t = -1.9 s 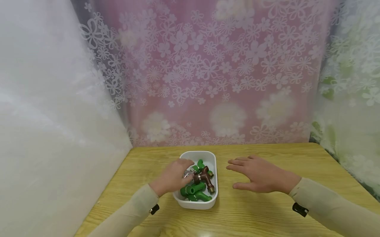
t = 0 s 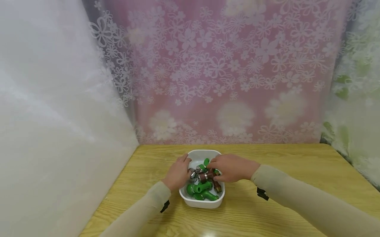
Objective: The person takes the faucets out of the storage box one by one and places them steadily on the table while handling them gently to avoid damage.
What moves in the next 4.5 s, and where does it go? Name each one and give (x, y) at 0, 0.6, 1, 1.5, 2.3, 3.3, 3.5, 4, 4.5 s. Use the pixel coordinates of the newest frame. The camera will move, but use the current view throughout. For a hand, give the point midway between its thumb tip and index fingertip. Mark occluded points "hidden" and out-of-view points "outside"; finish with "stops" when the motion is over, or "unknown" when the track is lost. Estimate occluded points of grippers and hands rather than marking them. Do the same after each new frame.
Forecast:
brown faucet: (210, 176) (208, 177) (207, 177) (207, 178) (208, 174) (235, 170) (239, 171) (240, 176) (236, 177)
right hand: (214, 174) (209, 178) (209, 179) (208, 177) (207, 171) (232, 166) (237, 168) (238, 174) (233, 173)

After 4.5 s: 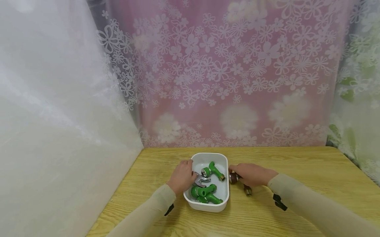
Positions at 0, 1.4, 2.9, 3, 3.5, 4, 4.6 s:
right hand: (237, 176) (238, 176) (221, 174) (218, 177) (205, 189) (205, 194) (205, 186)

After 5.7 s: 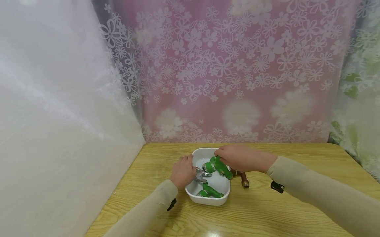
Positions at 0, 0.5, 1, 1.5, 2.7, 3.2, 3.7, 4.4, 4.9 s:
green faucet: (219, 165) (235, 165) (249, 167) (255, 168) (260, 173) (260, 174) (258, 174) (256, 172) (259, 180)
right hand: (222, 159) (238, 158) (253, 160) (259, 163) (266, 170) (263, 171) (257, 172) (256, 169) (253, 167)

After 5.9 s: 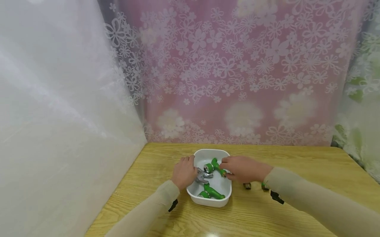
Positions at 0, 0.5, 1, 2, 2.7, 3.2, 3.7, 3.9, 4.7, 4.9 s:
green faucet: (211, 192) (211, 192) (211, 192) (208, 193) (210, 188) (215, 178) (227, 172) (237, 171) (263, 168) (267, 170)
right hand: (226, 173) (217, 178) (212, 187) (212, 194) (211, 188) (215, 179) (229, 173) (237, 172) (261, 169) (266, 171)

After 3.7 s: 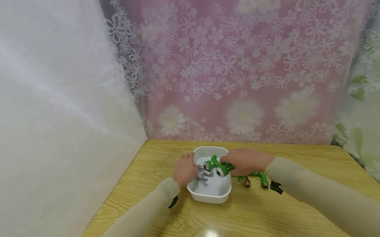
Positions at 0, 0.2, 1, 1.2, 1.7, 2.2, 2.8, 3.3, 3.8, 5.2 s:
green faucet: (227, 170) (237, 169) (263, 166) (267, 168) (274, 171) (279, 175) (278, 174) (278, 173) stops
right hand: (229, 170) (237, 169) (261, 167) (266, 169) (274, 173) (279, 174) (279, 174) (279, 172) (279, 172) (239, 161)

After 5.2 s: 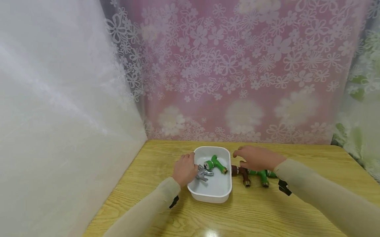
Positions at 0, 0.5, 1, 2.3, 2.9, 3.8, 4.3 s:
green faucet: (216, 163) (216, 163) (214, 163) (213, 165) (214, 164) (216, 161) (231, 162)
right hand: (240, 161) (222, 159) (216, 160) (215, 168) (216, 165) (218, 162) (233, 165)

